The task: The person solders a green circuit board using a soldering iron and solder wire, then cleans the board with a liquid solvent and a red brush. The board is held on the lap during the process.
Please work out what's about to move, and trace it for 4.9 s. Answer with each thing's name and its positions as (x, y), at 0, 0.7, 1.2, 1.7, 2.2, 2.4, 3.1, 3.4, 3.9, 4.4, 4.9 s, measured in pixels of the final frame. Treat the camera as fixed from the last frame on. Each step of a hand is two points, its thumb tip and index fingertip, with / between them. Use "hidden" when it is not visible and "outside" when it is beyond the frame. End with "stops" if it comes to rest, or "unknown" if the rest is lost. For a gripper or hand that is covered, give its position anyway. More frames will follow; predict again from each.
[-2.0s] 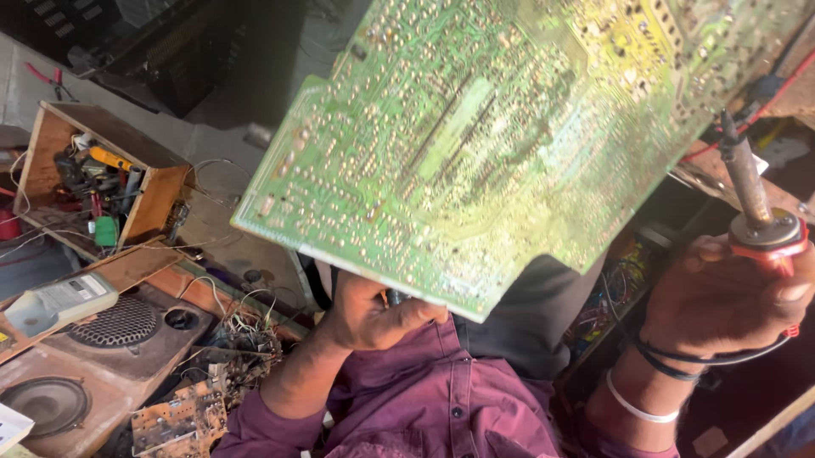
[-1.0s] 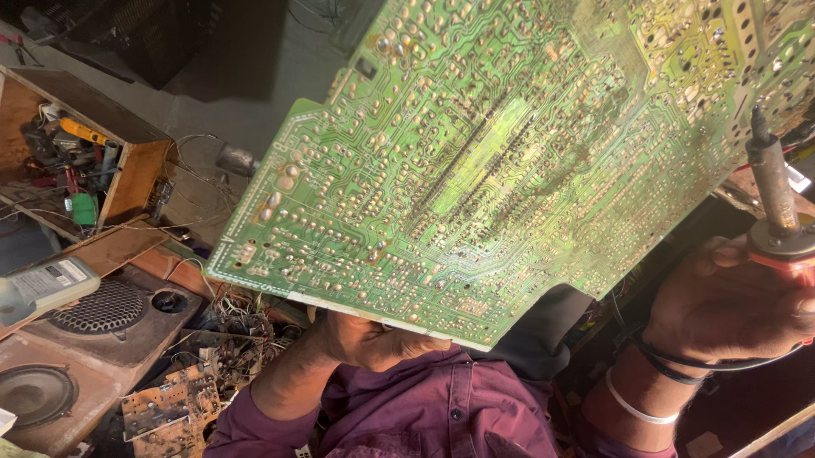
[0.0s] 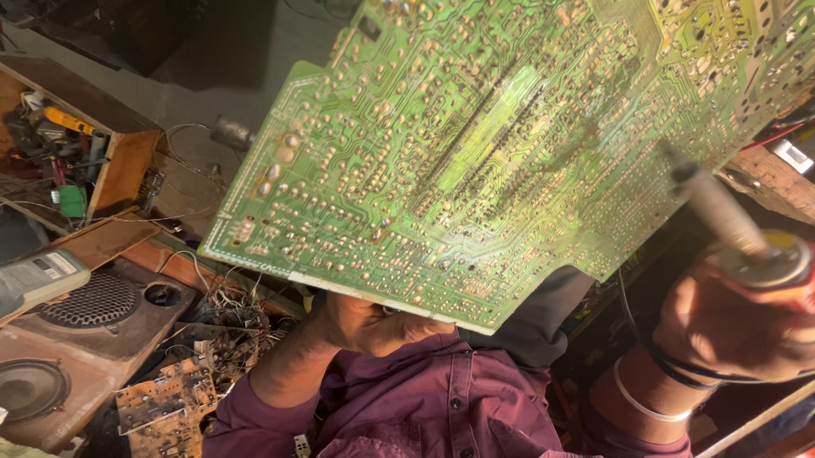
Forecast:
red-handled soldering iron: (758, 254) (678, 272) (699, 267) (738, 245) (752, 248) (755, 250) (707, 246) (694, 262) (689, 258) (690, 253) (689, 246)
left hand: (442, 327)/(448, 295) (461, 325)/(468, 297) (461, 326)/(468, 294) (459, 327)/(468, 299) (459, 327)/(469, 300) (463, 327)/(470, 300) (459, 323)/(468, 300) (456, 322)/(464, 294) (457, 316)/(463, 289) stops
right hand: (805, 330)/(765, 278) (744, 335)/(750, 290) (761, 311)/(744, 296) (795, 287)/(779, 274) (804, 288)/(773, 270) (807, 293)/(771, 272) (770, 296)/(756, 260) (762, 307)/(754, 267) (753, 303)/(750, 259) (760, 302)/(759, 260) (757, 294)/(764, 251)

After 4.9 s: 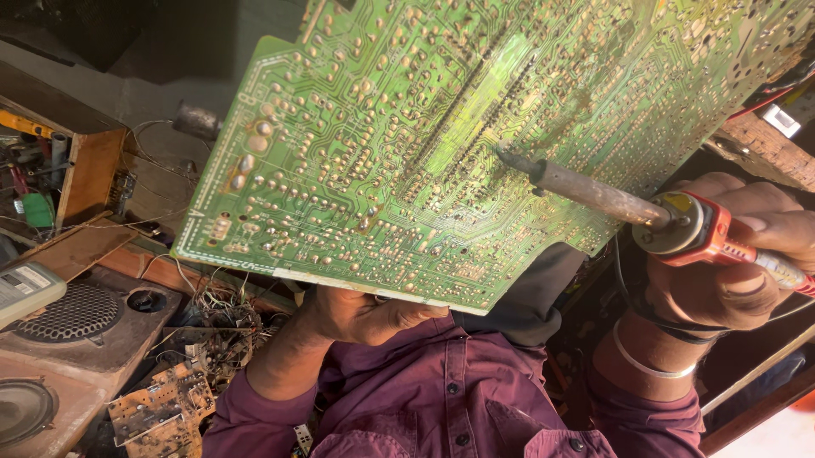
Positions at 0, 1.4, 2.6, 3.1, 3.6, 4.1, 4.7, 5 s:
red-handled soldering iron: (675, 225) (684, 217) (676, 218) (669, 216) (663, 216) (664, 209) (669, 209) (674, 213)
left hand: (434, 312)/(440, 281) (429, 308)/(433, 275) (425, 298)/(428, 265) (427, 299)/(429, 273) (430, 300)/(433, 272) stops
right hand: (745, 272)/(753, 227) (755, 273)/(758, 227) (738, 285)/(739, 234) (743, 281)/(741, 227) (731, 282)/(736, 229) (738, 270)/(736, 219) (738, 268)/(750, 216) (742, 269)/(753, 219)

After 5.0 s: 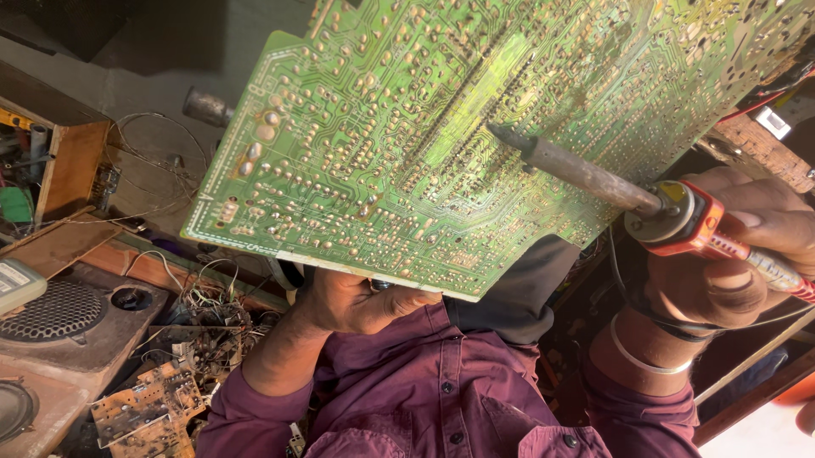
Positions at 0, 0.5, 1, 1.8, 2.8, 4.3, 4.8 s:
red-handled soldering iron: (670, 214) (669, 214) (641, 227) (642, 227) (646, 221) (647, 222) (651, 226)
right hand: (735, 270)/(747, 221) (734, 270)/(742, 221) (708, 280)/(713, 232) (711, 279)/(698, 237) (720, 271)/(722, 224) (715, 275)/(698, 234) (723, 284)/(691, 237)

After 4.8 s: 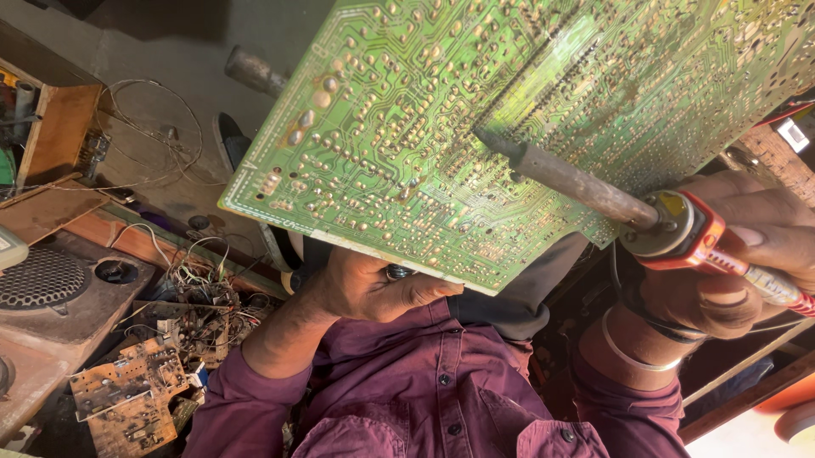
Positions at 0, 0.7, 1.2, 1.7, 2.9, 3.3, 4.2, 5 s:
right hand: (737, 285)/(705, 239) (731, 280)/(684, 236) (738, 277)/(740, 229) (745, 285)/(750, 230) (739, 283)/(718, 234) (738, 281)/(730, 231) (738, 272)/(710, 242) (742, 263)/(711, 232)

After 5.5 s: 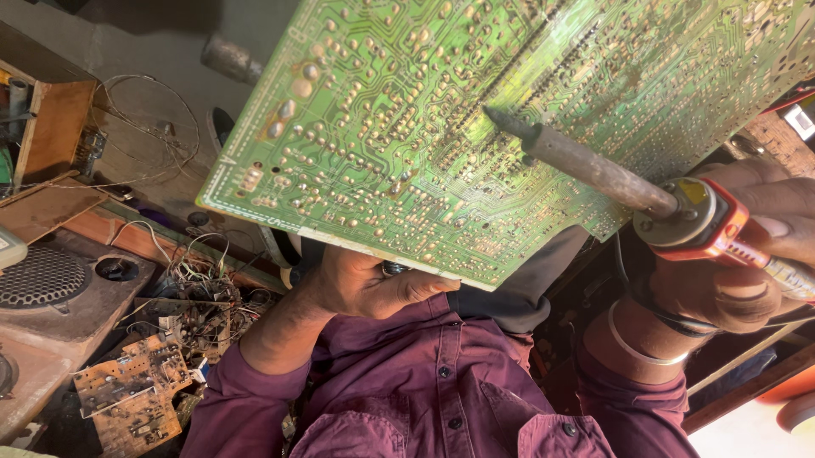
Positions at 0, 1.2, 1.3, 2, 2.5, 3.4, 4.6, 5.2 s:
large green circuit board: (514, 99) (521, 105) (521, 106) (516, 107) (598, 100) outside outside outside
red-handled soldering iron: (684, 216) (684, 217) (684, 218) (693, 211) outside outside outside outside
short piece of solder wire: hidden hidden hidden hidden hidden hidden (373, 152) (471, 179)
left hand: (448, 289)/(453, 257) (445, 288)/(453, 255) (446, 286)/(451, 253) (442, 285)/(448, 255) (428, 258)/(429, 246) (416, 157)/(403, 164) (397, 179)/(391, 185) (471, 224)/(459, 226)
right hand: (745, 265)/(732, 229) (741, 268)/(724, 230) (741, 275)/(728, 232) (743, 271)/(743, 218) outside outside outside outside

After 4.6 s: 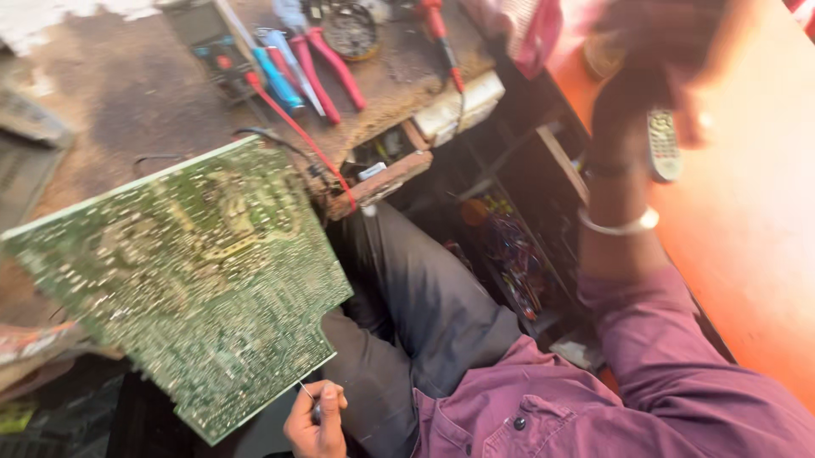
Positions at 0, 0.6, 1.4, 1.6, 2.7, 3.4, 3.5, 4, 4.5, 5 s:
small clear plastic solvent bottle: (602, 57) (602, 57) (329, 376) (327, 408) (332, 423) (329, 419) (324, 420) (337, 399) (322, 399) (323, 386)
red toothbrush: hidden hidden (339, 310) (325, 329) (345, 353) (533, 100) (586, 67) (527, 101) (393, 299) (350, 315)
small white bottle cap: hidden hidden (319, 341) (320, 359) (341, 384) hidden hidden hidden hidden hidden
short piece of solder wire: (306, 391) (344, 347) hidden hidden hidden hidden hidden hidden hidden hidden
left hand: (332, 384)/(339, 387) (376, 361)/(380, 365) (371, 343)/(310, 341) (374, 378)/(325, 354) (370, 397)/(312, 383) (367, 393)/(315, 373) (366, 393)/(311, 374) (370, 393)/(310, 374) (355, 405)/(278, 393) (341, 422)/(280, 377)
right hand: (528, 11)/(535, 12) (632, 8)/(648, 28) (322, 373)/(318, 318) (315, 392)/(299, 348) (353, 403)/(341, 360) (512, 121)/(513, 108) (558, 75)/(577, 65) (505, 141)/(525, 120) (399, 304)/(406, 274) (361, 351)/(341, 330)

